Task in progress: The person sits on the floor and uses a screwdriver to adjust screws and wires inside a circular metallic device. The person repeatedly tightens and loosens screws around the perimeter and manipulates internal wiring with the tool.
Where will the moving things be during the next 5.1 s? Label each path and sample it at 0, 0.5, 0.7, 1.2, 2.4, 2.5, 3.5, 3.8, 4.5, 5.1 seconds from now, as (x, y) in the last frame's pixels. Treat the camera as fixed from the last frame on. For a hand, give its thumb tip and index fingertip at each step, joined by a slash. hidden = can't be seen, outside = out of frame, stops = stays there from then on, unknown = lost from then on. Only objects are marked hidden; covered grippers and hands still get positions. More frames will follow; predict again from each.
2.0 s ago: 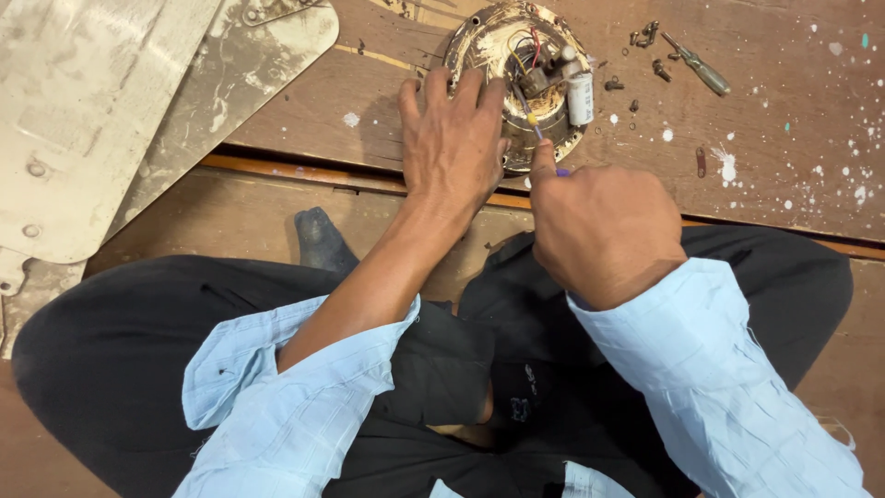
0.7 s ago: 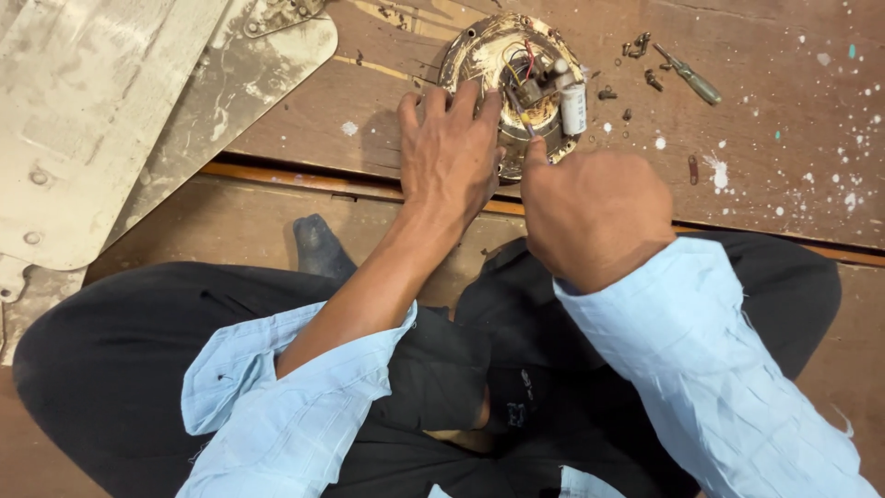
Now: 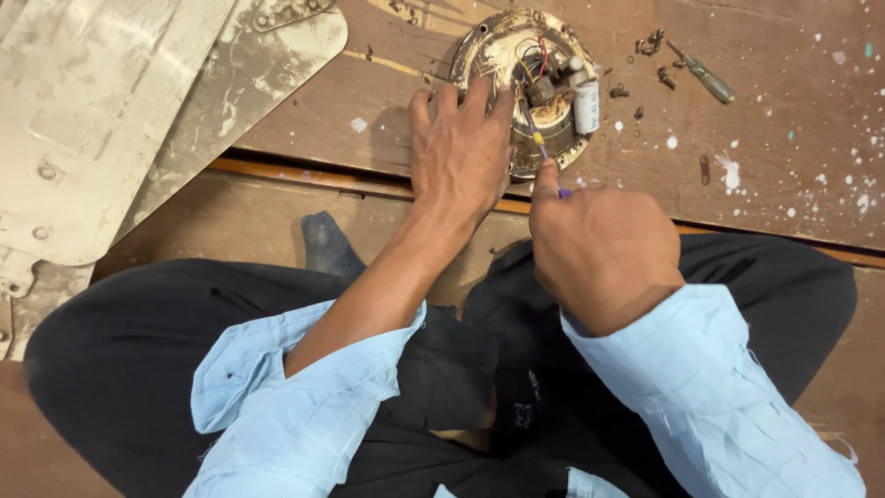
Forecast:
purple-handled screwdriver: (552, 169) (551, 167) (549, 156) (543, 169) (572, 160) (568, 159) (569, 164) (567, 149) (543, 180) (577, 162)
right hand: (562, 227)/(555, 170) (554, 211)/(546, 154) (553, 195)/(549, 144) (554, 225)/(544, 160) (600, 205)/(579, 169) (597, 207)/(579, 164) (581, 206)/(565, 144) (575, 187)/(566, 132) (561, 236)/(537, 170) (595, 196)/(581, 164)

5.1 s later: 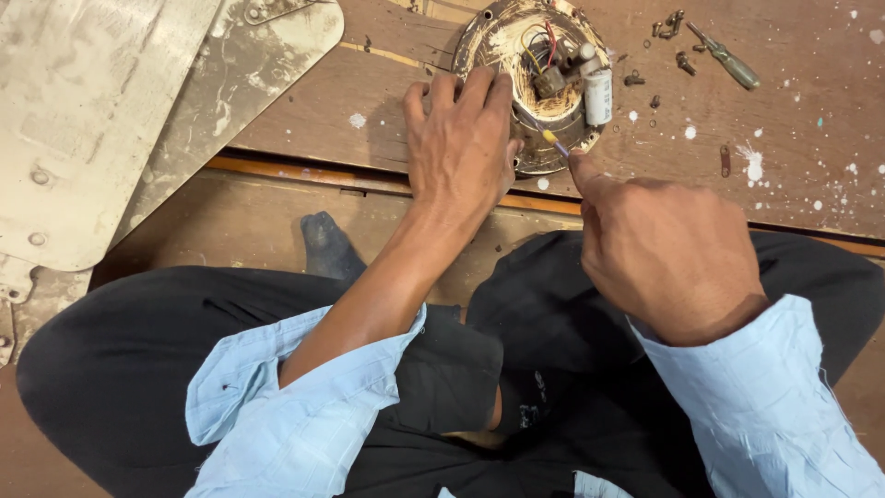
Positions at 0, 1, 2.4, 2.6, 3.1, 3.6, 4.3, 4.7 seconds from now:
purple-handled screwdriver: (577, 163) (586, 149) (574, 139) (578, 162) (574, 154) (577, 157) (590, 165) (724, 114)
left hand: (516, 148)/(503, 77) (517, 147)/(507, 78) (517, 150)/(505, 77) (513, 151)/(503, 79) (515, 149)/(503, 77) (516, 146)/(506, 73) (518, 146)/(507, 78) (511, 141)/(542, 65)
right hand: (595, 199)/(582, 165) (602, 199)/(594, 150) (599, 188)/(579, 131) (597, 202)/(570, 139) (606, 216)/(579, 149) (601, 210)/(574, 140) (608, 212)/(600, 161) (711, 154)/(725, 107)

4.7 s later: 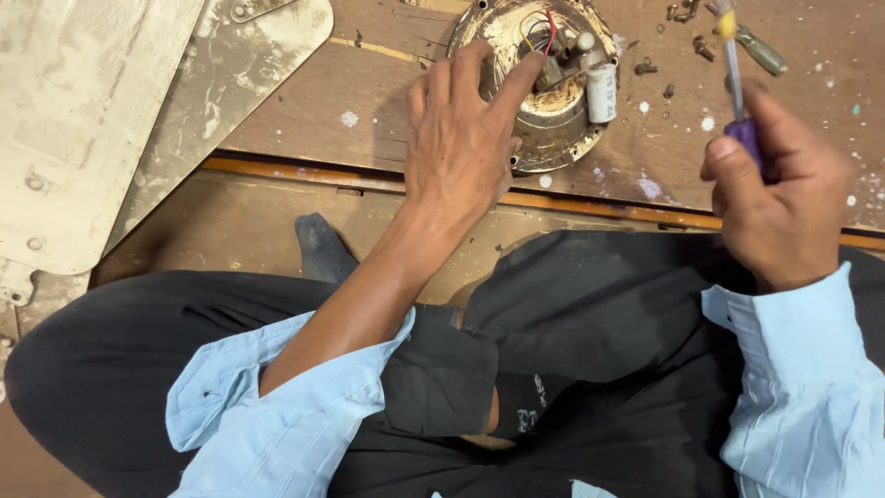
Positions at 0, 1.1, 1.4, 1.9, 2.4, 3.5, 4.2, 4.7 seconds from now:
purple-handled screwdriver: (737, 100) (623, 172) (614, 159) (589, 151) (584, 168) (584, 154) (579, 155) (584, 140)
round metal fan motor with wires and capacitor: (531, 83) (522, 91) (518, 88) (510, 85) (511, 83) (515, 88) (520, 82) (520, 83)
left hand: (509, 135)/(535, 54) (505, 142)/(539, 65) (502, 142)/(533, 67) (491, 131)/(528, 71) (494, 130)/(531, 68) (495, 135)/(533, 74) (502, 142)/(537, 72) (503, 141)/(536, 74)
right hand: (723, 144)/(739, 91) (637, 205)/(636, 174) (626, 194)/(627, 182) (602, 194)/(597, 163) (595, 220)/(588, 162) (592, 198)/(588, 142) (580, 196)/(583, 147) (574, 174)/(585, 154)

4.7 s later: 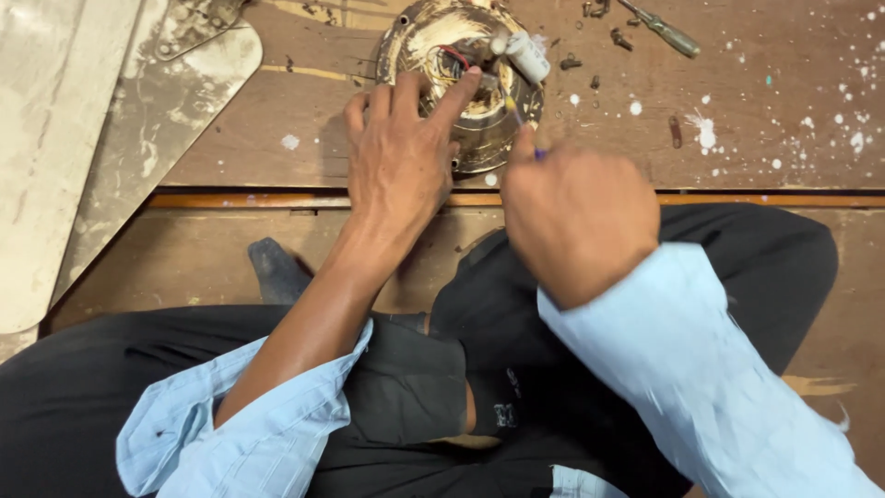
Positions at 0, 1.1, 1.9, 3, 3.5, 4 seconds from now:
purple-handled screwdriver: (526, 133) (527, 128) (534, 121) (527, 142) (544, 154) (620, 33)
left hand: (451, 143)/(472, 73) (448, 148)/(472, 76) (450, 150)/(477, 80) (450, 146)/(475, 78) (455, 155)/(473, 73) (489, 155)/(504, 81)
right hand: (519, 168)/(530, 146) (526, 177)/(530, 131) (533, 156)/(546, 131) (526, 190)/(527, 137) (575, 207)/(556, 161) (620, 62)/(613, 29)

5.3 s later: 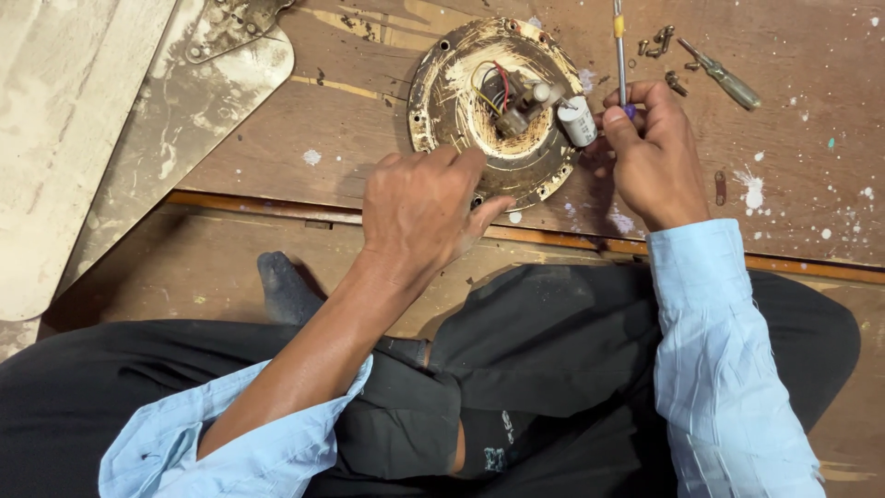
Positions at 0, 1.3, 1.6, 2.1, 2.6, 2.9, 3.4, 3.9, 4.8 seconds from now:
purple-handled screwdriver: (622, 77) (626, 66) (603, 85) (574, 156) (562, 142) (551, 162) (533, 183) (530, 224) (481, 205)
left hand: (509, 211)/(459, 178) (477, 180)/(481, 83) (450, 161)/(407, 64) (452, 171)/(406, 86) (500, 156)/(499, 124) (491, 152)/(493, 134) (488, 147)/(494, 148) (442, 160)/(429, 148) (424, 152)/(420, 149)
right hand: (613, 110)/(613, 109) (631, 103)/(626, 87) (619, 140)/(624, 103) (600, 193)/(602, 159) (613, 156)/(614, 120) (571, 167)/(550, 151) (548, 217)/(539, 171) (559, 269)/(537, 222) (504, 267)/(486, 193)

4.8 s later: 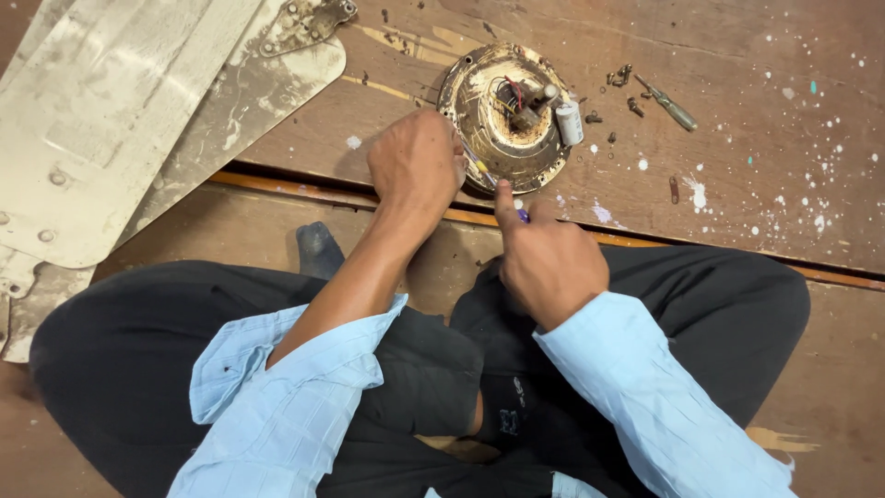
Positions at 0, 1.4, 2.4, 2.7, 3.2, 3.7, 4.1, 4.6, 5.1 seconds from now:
purple-handled screwdriver: (503, 194) (531, 182) (516, 149) (509, 139) (495, 149) (490, 146) (488, 153) (488, 149) (487, 145)
left hand: (450, 154)/(448, 151) (456, 156)/(443, 122) (469, 158)/(431, 112) (465, 157)/(430, 114) (459, 157)/(432, 109) (467, 155)/(433, 114) (461, 157)/(429, 116) (471, 163)/(428, 125) (457, 142)/(430, 122)
right hand: (522, 246)/(507, 185) (551, 207)/(534, 169) (533, 173)/(520, 159) (518, 161)/(510, 143) (501, 171)/(501, 135) (492, 179)/(497, 146) (488, 170)/(496, 143) (492, 184)/(496, 151) (488, 183)/(493, 148)

